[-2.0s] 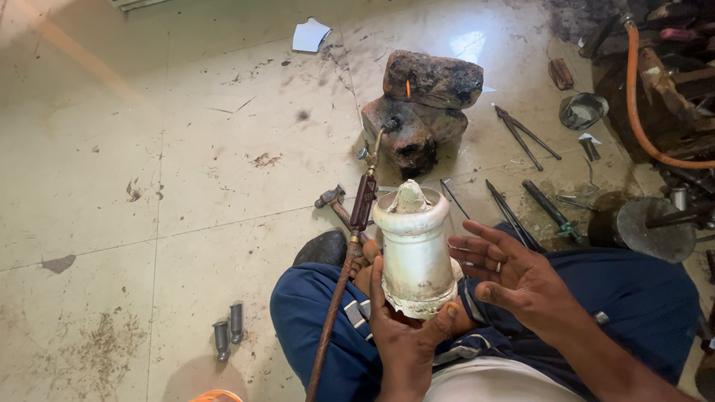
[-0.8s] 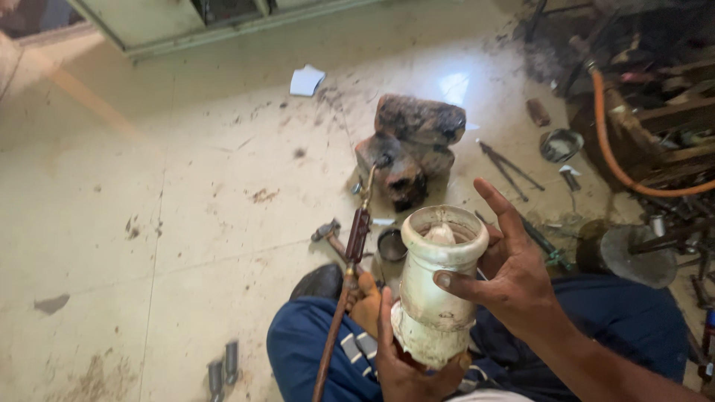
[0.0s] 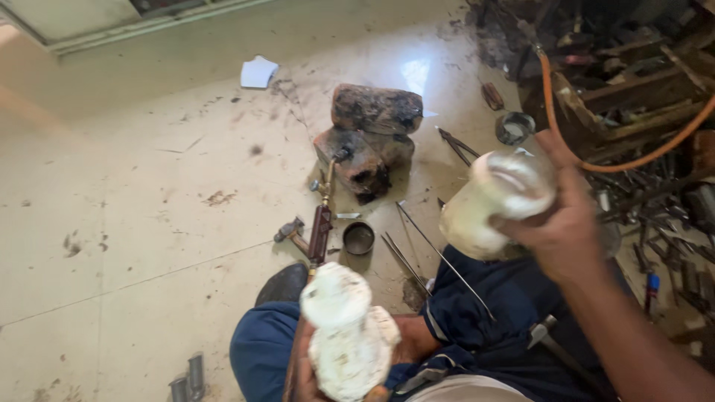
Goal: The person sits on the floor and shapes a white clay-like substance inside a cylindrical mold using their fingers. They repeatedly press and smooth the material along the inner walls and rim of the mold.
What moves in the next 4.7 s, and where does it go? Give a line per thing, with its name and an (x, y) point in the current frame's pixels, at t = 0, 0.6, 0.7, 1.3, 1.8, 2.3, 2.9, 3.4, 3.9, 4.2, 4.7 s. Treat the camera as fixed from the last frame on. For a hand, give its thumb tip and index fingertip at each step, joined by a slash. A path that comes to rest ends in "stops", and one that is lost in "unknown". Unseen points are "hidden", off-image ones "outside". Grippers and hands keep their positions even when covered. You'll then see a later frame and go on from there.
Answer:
silvery-white hollow cylindrical mold: (495, 203) (468, 250) (465, 253) (449, 273) (449, 276) (453, 280) (453, 279) (452, 282) (453, 287) (453, 292) (449, 320)
white plaster core: (346, 333) (168, 338) (153, 333) (157, 335) (159, 331) (159, 330) (155, 333) (151, 336) (145, 338) (144, 335) (150, 329)
left hand: (347, 331)/(323, 304) (234, 323)/(212, 329) (223, 322)/(200, 332) (183, 322)/(162, 337) (178, 327)/(162, 339) (173, 326)/(160, 336) (168, 331)/(161, 328) (157, 329)/(146, 341) (136, 341)/(95, 363) (134, 344)/(87, 364) (133, 331)/(56, 338)
right hand: (489, 226)/(535, 144) (454, 280)/(520, 205) (453, 284)/(521, 206) (441, 316)/(515, 235) (445, 314)/(511, 221) (453, 314)/(519, 221) (456, 310)/(516, 218) (454, 311)/(512, 219) (451, 325)/(514, 230) (460, 323)/(511, 219) (459, 323)/(485, 225)

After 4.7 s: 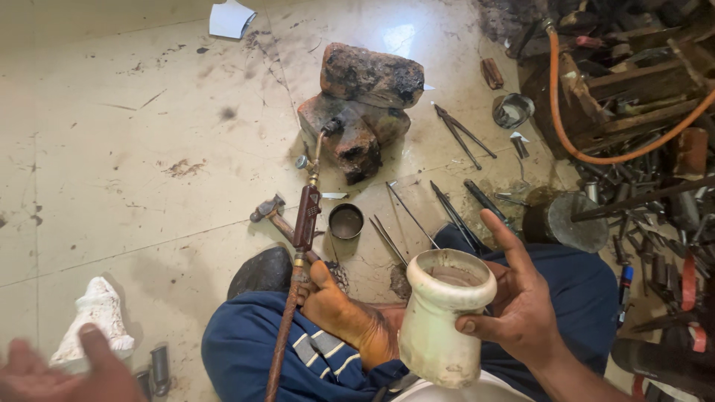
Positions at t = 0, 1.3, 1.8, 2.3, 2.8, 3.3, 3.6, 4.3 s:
silvery-white hollow cylindrical mold: (446, 316) (435, 350) (421, 349) (425, 355) (434, 349) (442, 352) (447, 357) (438, 355)
left hand: (82, 325)/outside (454, 363)/(413, 291) (444, 359)/(398, 292) (450, 376)/(402, 295) (461, 387)/(411, 298) (463, 396)/(427, 319) (470, 399)/(434, 325) (467, 397)/(396, 309)
right hand: (459, 322)/(486, 217) (468, 316)/(454, 255) (505, 302)/(494, 257) (547, 322)/(552, 276) (565, 268)/(588, 252) (573, 258)/(593, 261) (573, 254)/(575, 261) (529, 298)/(527, 276)

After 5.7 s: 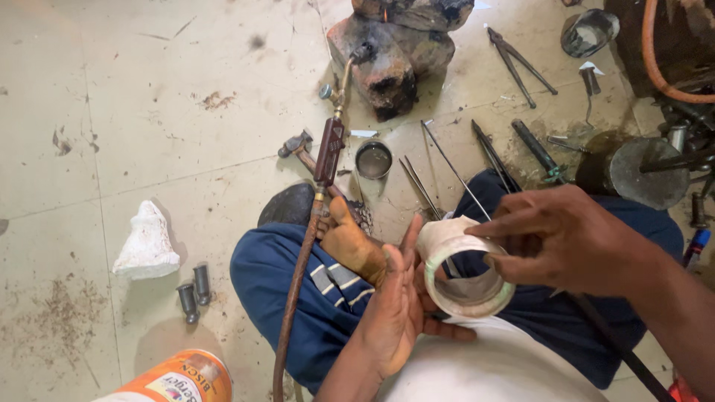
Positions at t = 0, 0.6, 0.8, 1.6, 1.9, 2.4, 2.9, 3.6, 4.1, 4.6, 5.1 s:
silvery-white hollow cylindrical mold: (464, 266) (420, 235) (395, 212) (379, 204) (379, 204) (369, 193) (358, 196) (339, 195) (345, 199) (362, 213) (399, 197)
small hammer with dark handle: (612, 341) (612, 341) (594, 303) (456, 240) (438, 247) (546, 241) (537, 345) (553, 343) stops
hammer with brown wooden handle: hidden hidden hidden hidden hidden hidden hidden (665, 241) (661, 223) (672, 261) (614, 251)
left hand: (382, 249)/(416, 227) (372, 230)/(393, 203) (341, 215)/(364, 186) (330, 209)/(340, 177) (334, 213)/(344, 182) (323, 219)/(323, 177) (315, 226)/(314, 180) (324, 182)/(335, 154) (335, 192)/(341, 163) (324, 215)/(329, 175) (357, 213)/(360, 178)
right hand: (490, 266)/(469, 230) (530, 254)/(520, 204) (577, 311)/(577, 278) (490, 285)/(487, 239) (482, 293)/(469, 246) (568, 279)/(541, 253) (565, 361)/(545, 344) outside (640, 219)/(659, 209) (668, 216)/(656, 211) (657, 260)/(660, 259)

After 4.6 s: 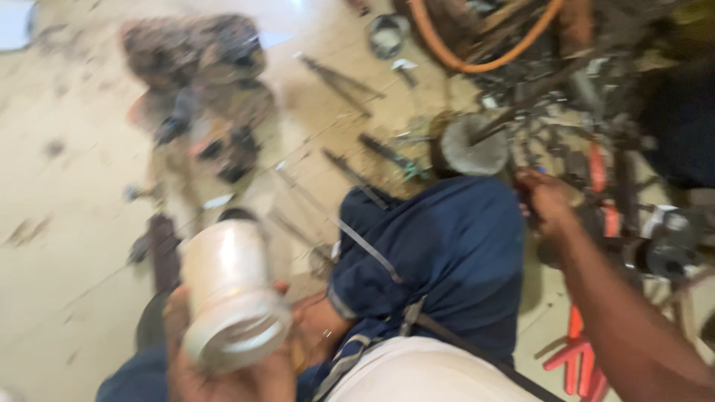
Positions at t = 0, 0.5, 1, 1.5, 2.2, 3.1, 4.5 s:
silvery-white hollow cylindrical mold: (232, 295) (250, 271) (243, 271) (289, 265) (396, 283) (376, 315) (334, 329)
hammer with brown wooden handle: (530, 201) (488, 210) (449, 219) (498, 244) hidden (469, 297) (469, 297)
left hand: (180, 324)/(180, 271) (217, 305)/(212, 262) (217, 291)/(210, 253) (238, 265)/(270, 224) (327, 311)/(338, 244) (399, 378)/(349, 280) (353, 350)/(315, 273)
right hand: (514, 164)/(506, 162) (527, 198)/(530, 194) (509, 264)/(494, 229) (519, 249)/(525, 214) (399, 323)/(410, 230) (399, 339)/(388, 252) (364, 332)/(352, 270)

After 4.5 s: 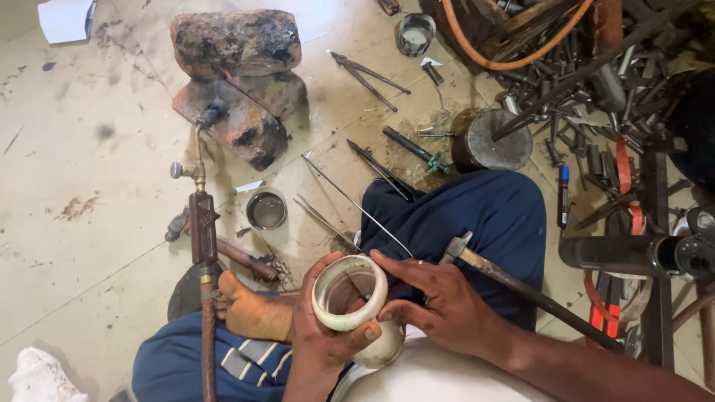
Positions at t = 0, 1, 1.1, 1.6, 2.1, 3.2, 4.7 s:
silvery-white hollow cylindrical mold: (357, 307) (391, 241) (409, 169) (421, 124) (426, 117) (404, 124) (404, 124)
gas torch with hose: (202, 227) (202, 227) (202, 227) (202, 227) (202, 227) (250, 200) (164, 220)
left hand: (375, 328)/(339, 257) (396, 309)/(305, 239) (367, 306)/(279, 243) (246, 366)/(153, 376) (248, 332)/(140, 328) (267, 189)/(250, 184) (200, 213)/(179, 207)
right hand: (386, 313)/(376, 254) (398, 258)/(381, 186) (407, 180)/(410, 110) (399, 114)/(431, 77) (401, 113)/(433, 73) (329, 182)/(304, 156) (235, 232)/(272, 213)

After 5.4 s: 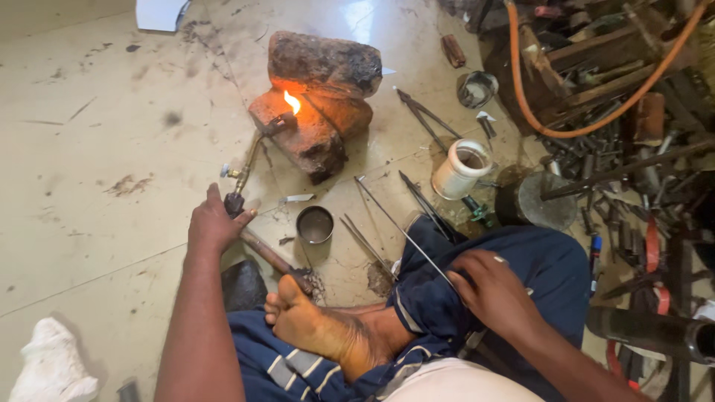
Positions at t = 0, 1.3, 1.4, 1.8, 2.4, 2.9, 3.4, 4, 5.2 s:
small hammer with dark handle: (478, 339) (478, 339) (478, 339) (478, 339) (478, 339) (478, 339) (500, 365) hidden hidden
hammer with brown wooden handle: (524, 328) (524, 328) (524, 328) (546, 328) hidden hidden hidden hidden hidden
long thin metal rod: (408, 237) (388, 153) stops
long metal tweezers: (368, 245) (363, 179) stops
left hand: (264, 205)/(213, 172) (181, 312)/(157, 302) (176, 315)/(154, 303) (161, 321)/(139, 315) (195, 299)/(165, 284) (196, 307)/(169, 296) (201, 313)/(180, 300) (199, 311)/(178, 300) (196, 309)/(174, 297)
right hand: (452, 279)/(460, 271) (363, 207)/(370, 166) (418, 206)/(416, 182) (515, 344)/(526, 315) (558, 348)/(563, 332) (591, 288)/(619, 263) (474, 368)/(477, 343) (577, 343)/(595, 332) (564, 232)/(550, 228)

